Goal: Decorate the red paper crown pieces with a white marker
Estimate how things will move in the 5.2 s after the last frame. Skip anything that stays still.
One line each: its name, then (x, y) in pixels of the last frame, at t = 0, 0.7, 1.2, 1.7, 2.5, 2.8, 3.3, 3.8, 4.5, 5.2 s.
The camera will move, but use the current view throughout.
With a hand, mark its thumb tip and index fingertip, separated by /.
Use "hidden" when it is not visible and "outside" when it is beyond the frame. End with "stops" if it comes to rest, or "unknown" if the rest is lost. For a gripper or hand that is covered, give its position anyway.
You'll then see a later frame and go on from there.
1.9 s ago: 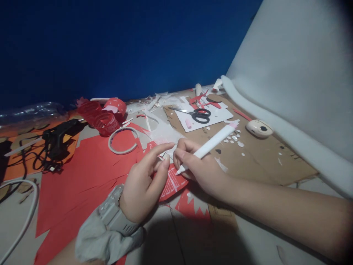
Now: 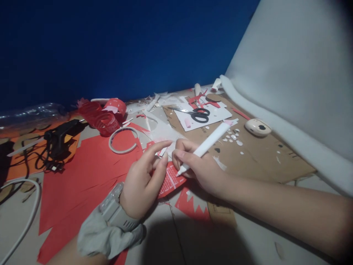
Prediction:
white marker with pink end: (204, 147) (204, 147) (204, 148) (205, 149) (208, 148) (207, 149) (208, 149) (209, 148) (214, 151) (202, 149)

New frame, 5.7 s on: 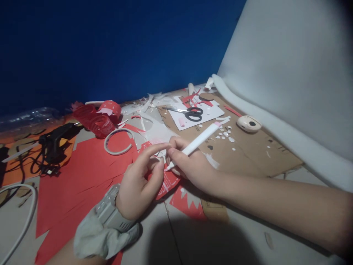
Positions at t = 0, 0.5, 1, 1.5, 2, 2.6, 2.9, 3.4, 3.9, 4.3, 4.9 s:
left hand: (161, 162)/(167, 146) (161, 163)/(167, 147) (159, 161)/(166, 146) (159, 162)/(165, 146) (160, 162)/(165, 146) (160, 160)/(163, 143) (159, 162)/(161, 142) (160, 161)/(162, 142) (159, 160)/(161, 142) (159, 160)/(162, 142) (159, 159)/(159, 139)

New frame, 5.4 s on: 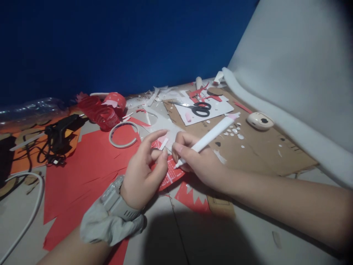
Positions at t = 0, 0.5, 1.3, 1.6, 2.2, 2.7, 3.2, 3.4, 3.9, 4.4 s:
white marker with pink end: (205, 141) (204, 141) (206, 142) (206, 140) (207, 142) (207, 141) (206, 143) (208, 142) (214, 143) (222, 152)
left hand: (165, 152)/(168, 133) (165, 151)/(167, 133) (165, 153)/(167, 133) (164, 152)/(167, 134) (164, 152)/(167, 133) (164, 152)/(167, 133) (164, 152)/(167, 133) (164, 152)/(168, 133) (168, 155)/(167, 127) (168, 153)/(166, 125)
right hand: (171, 145)/(183, 157) (171, 145)/(184, 158) (172, 145)/(183, 158) (171, 146)/(182, 159) (172, 146)/(184, 159) (171, 147)/(184, 161) (170, 149)/(185, 161) (171, 149)/(184, 161) (179, 143)/(188, 158) (179, 149)/(189, 164)

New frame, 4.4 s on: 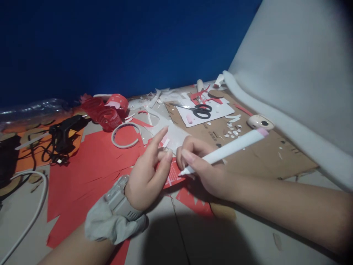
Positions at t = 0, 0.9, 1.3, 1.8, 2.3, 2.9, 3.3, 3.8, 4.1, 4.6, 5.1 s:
white marker with pink end: (223, 152) (208, 140) (207, 140) (208, 139) (208, 139) (206, 141) (206, 141) (207, 139) (213, 143) (209, 140) (210, 140)
left hand: (170, 153)/(167, 125) (168, 156)/(165, 126) (168, 156)/(160, 124) (168, 157)/(158, 123) (167, 156)/(159, 123) (167, 156)/(160, 124) (167, 155)/(160, 123) (167, 155)/(159, 123) (167, 154)/(160, 123) (167, 153)/(161, 124) (165, 150)/(158, 123)
right hand: (181, 148)/(190, 164) (175, 140)/(184, 153) (174, 141)/(184, 154) (174, 142)/(183, 154) (174, 142)/(183, 154) (174, 143)/(184, 155) (174, 143)/(185, 155) (174, 144)/(186, 156) (176, 143)/(186, 157) (174, 143)/(185, 156) (176, 140)/(186, 154)

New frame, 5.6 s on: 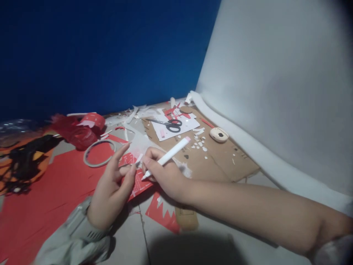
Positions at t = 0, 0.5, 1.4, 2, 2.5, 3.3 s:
left hand: (136, 167)/(131, 145) (135, 171)/(134, 148) (134, 170)/(132, 147) (135, 170)/(135, 148) stops

